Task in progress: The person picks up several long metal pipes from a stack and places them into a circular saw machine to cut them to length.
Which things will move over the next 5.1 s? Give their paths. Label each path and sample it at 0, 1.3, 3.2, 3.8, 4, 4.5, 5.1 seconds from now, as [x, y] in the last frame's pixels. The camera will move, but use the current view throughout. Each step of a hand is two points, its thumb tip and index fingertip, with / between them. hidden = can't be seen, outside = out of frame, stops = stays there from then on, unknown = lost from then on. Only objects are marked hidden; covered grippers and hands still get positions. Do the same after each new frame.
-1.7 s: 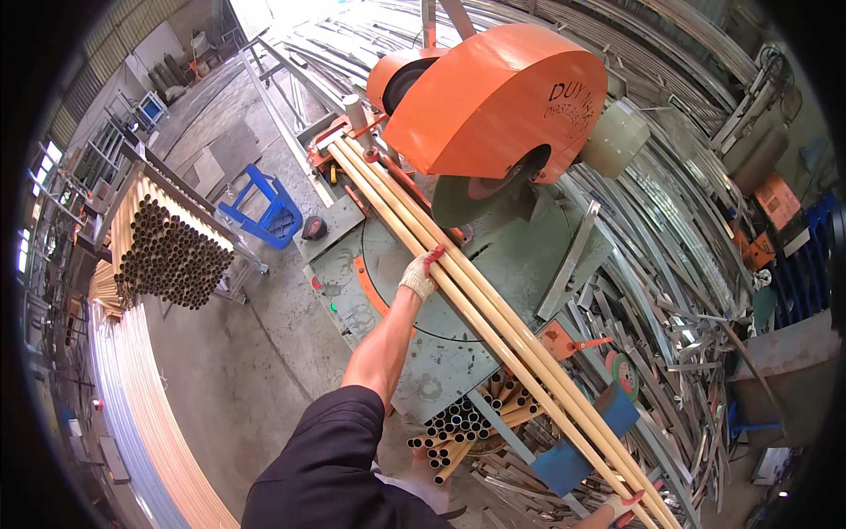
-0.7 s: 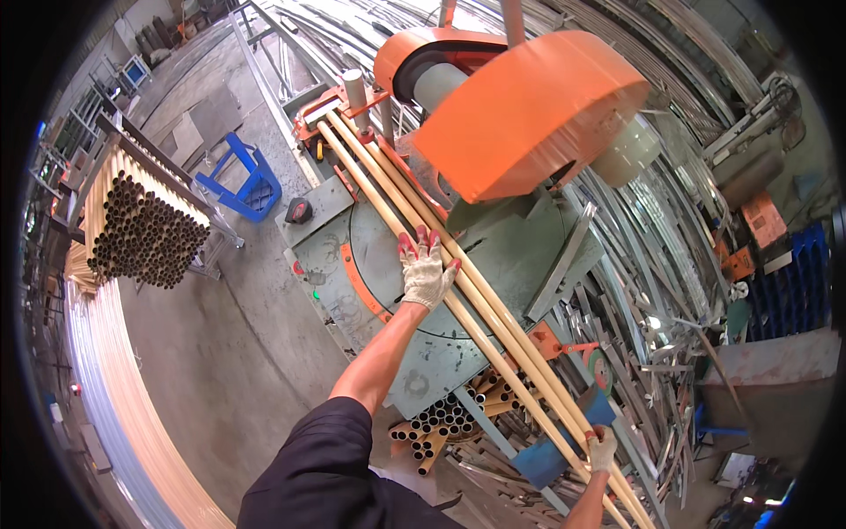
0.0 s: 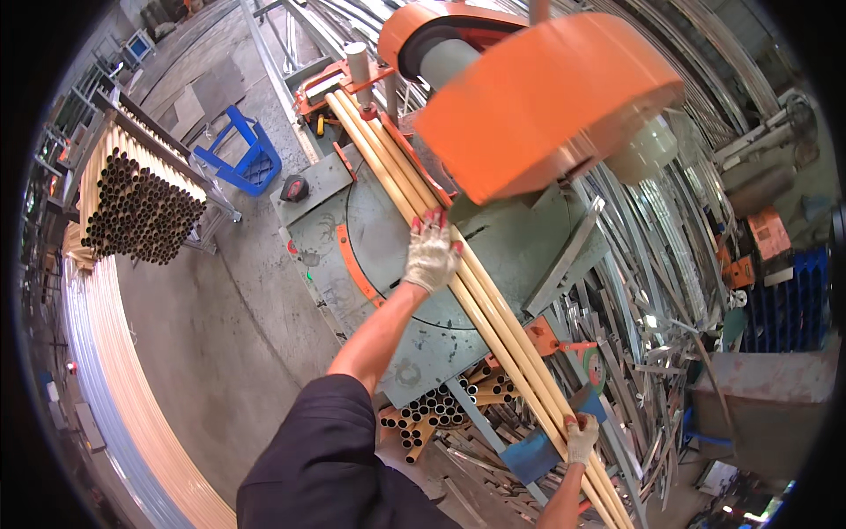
bundle of long tan metal pipes: [509, 346] [486, 299] [526, 398] stops
orange circular saw head with lever handle: [549, 106] [549, 106] [399, 146] [421, 221] [429, 240] [436, 244] [464, 249]
left hand: [460, 244]/[446, 217] [374, 137]/[380, 116] [50, 269]/[50, 261] [123, 411]/[139, 398] [169, 408]/[188, 392] [173, 397]/[187, 381] [170, 397]/[182, 377]
right hand: [571, 423]/[578, 418] [497, 337]/[510, 339] unknown

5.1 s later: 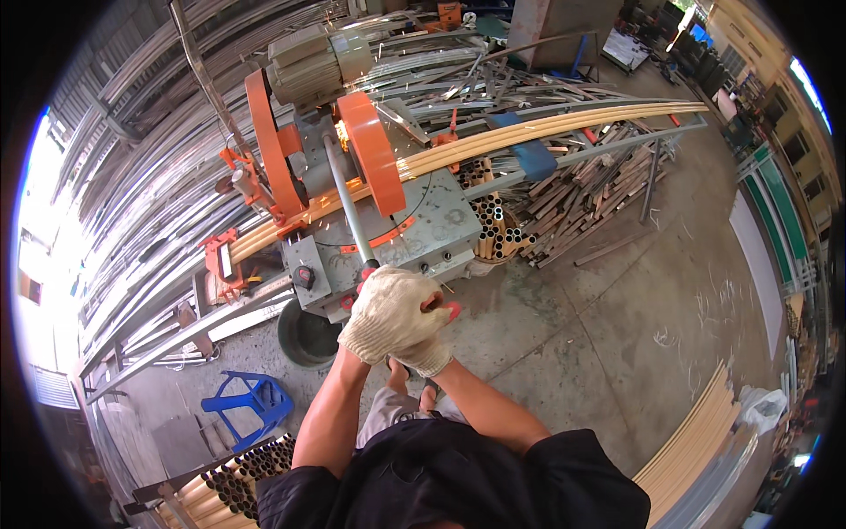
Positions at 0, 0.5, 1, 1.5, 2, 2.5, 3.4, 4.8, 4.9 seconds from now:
orange circular saw head with lever handle: [371, 152] [367, 155] [359, 163] [348, 161] [303, 94] [329, 75] [324, 67] stops
bunch of short tan pipe pieces: hidden hidden hidden hidden [288, 219] [304, 224] [302, 227] [270, 396] [267, 409]
left hand: [445, 314]/[427, 304] [451, 324]/[435, 312] [446, 333]/[433, 325] [443, 329]/[440, 311] [272, 271]/[266, 259] [267, 258]/[267, 234] [268, 261]/[264, 241] [292, 422]/[286, 422] [297, 431]/[291, 434]
right hand: [383, 325]/[371, 300] [387, 338]/[381, 311] [396, 336]/[392, 309] [395, 342]/[392, 304] outside [313, 11]/[333, 16] [414, 301]/[427, 307] [454, 337]/[460, 332] [416, 354]/[420, 347]

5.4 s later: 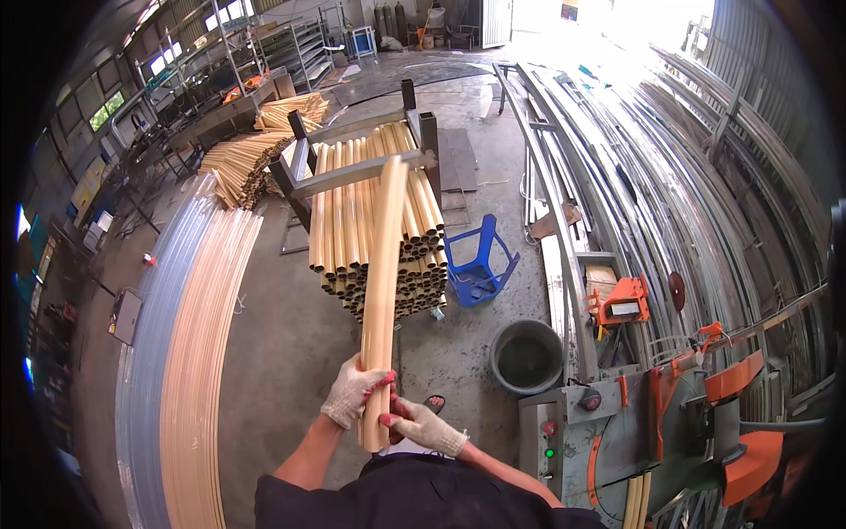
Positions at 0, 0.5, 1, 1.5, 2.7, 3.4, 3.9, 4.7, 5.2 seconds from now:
bundle of long tan metal pipes: [637, 503] [637, 503] [637, 503] [637, 503] outside [684, 506] [692, 432] [693, 442] [696, 457]
bunch of short tan pipe pieces: [381, 298] [380, 286] [371, 204] [359, 196] hidden hidden hidden hidden hidden
left hand: [393, 374]/[388, 366] [401, 299]/[399, 306] [394, 280]/[373, 257] [379, 276]/[376, 247] [603, 523]/[625, 523] [616, 463]/[633, 469] [612, 377]/[627, 382] [613, 336]/[631, 342] [615, 339]/[632, 345]
right hand: [386, 417]/[379, 407] [393, 383]/[399, 360] [392, 280]/[382, 282] [379, 283]/[379, 277] outside [443, 511]/[448, 514] [472, 482]/[475, 484] [522, 481]/[514, 492] [514, 494]/[512, 497]

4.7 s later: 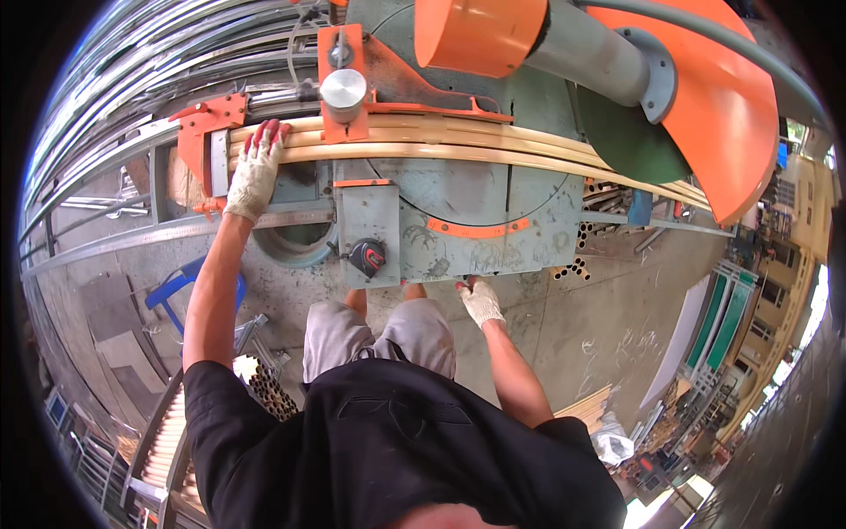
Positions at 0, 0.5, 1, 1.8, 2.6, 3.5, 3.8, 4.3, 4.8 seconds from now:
bundle of long tan metal pipes: [555, 153] [592, 182] [606, 150] stops
orange circular saw head with lever handle: [707, 99] [707, 99] [699, 182] [649, 321] [641, 281] [634, 267] [625, 259] [612, 254] [585, 231]
left hand: [269, 159]/[282, 124] [274, 155]/[288, 121] [337, 231]/[334, 199] [573, 470]/[598, 455] [545, 469]/[548, 439] [531, 453]/[536, 429] [521, 444]/[529, 424] [519, 444]/[531, 427] [506, 421]/[523, 404]

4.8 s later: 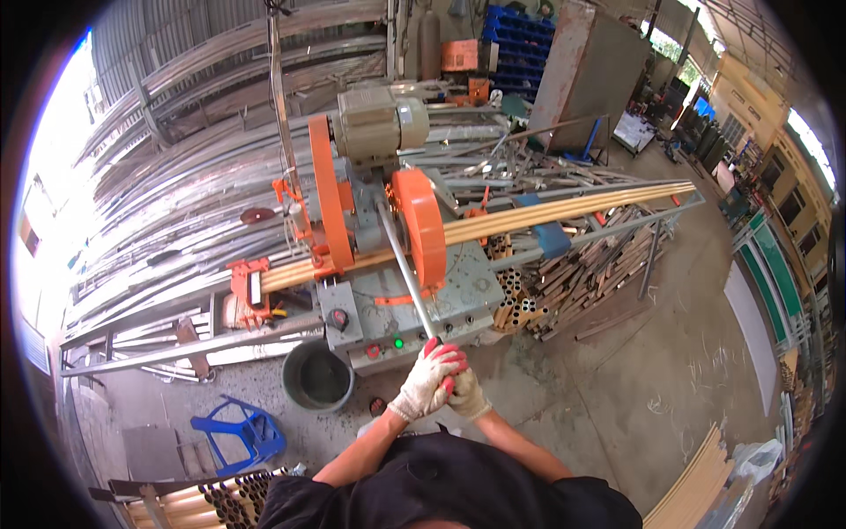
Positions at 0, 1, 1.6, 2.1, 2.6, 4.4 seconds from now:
orange circular saw head with lever handle: [419, 227] [404, 133] [410, 128] stops
bunch of short tan pipe pieces: hidden [344, 271] [347, 277] [351, 281] [310, 341] outside
left hand: [455, 383]/[463, 363] [294, 289]/[296, 270] [292, 301]/[296, 277] [297, 300]/[300, 286] [269, 416]/[261, 404] [341, 518]/[346, 522]
right hand: [435, 387]/[433, 369] [431, 45]/[426, 39] [432, 357]/[442, 362] [460, 383]/[470, 384] [458, 392]/[465, 390] [390, 503]/[361, 501]

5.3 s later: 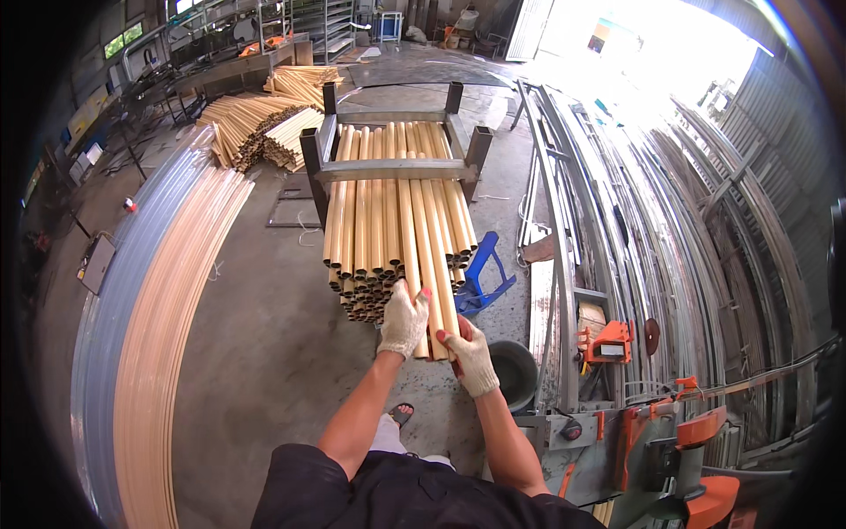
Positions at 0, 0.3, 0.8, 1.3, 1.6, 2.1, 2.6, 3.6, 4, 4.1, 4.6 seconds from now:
bundle of long tan metal pipes: [603, 514] [603, 514] [603, 514] [603, 514] [603, 514] outside outside [626, 472] [628, 469] [619, 471] [614, 507]
bunch of short tan pipe pieces: [426, 264] [430, 219] [422, 197] hidden hidden hidden hidden hidden hidden hidden hidden
left hand: [429, 289]/[414, 288] [424, 236]/[407, 230] [424, 219]/[407, 214] [417, 220]/[407, 221] [412, 200]/[404, 194] [503, 390]/[511, 377] [490, 430]/[496, 418] [603, 395]/[597, 395] [600, 386]/[597, 387] [599, 386]/[595, 385] [603, 375]/[600, 375]
right hand: [442, 331]/[440, 316] [435, 268]/[450, 257] [433, 243]/[439, 231] [423, 238]/[430, 231] [498, 436]/[501, 431] outside outside/[586, 527] [592, 421]/[608, 416] [591, 412]/[611, 408] [590, 420]/[610, 414] [483, 506]/[475, 513]

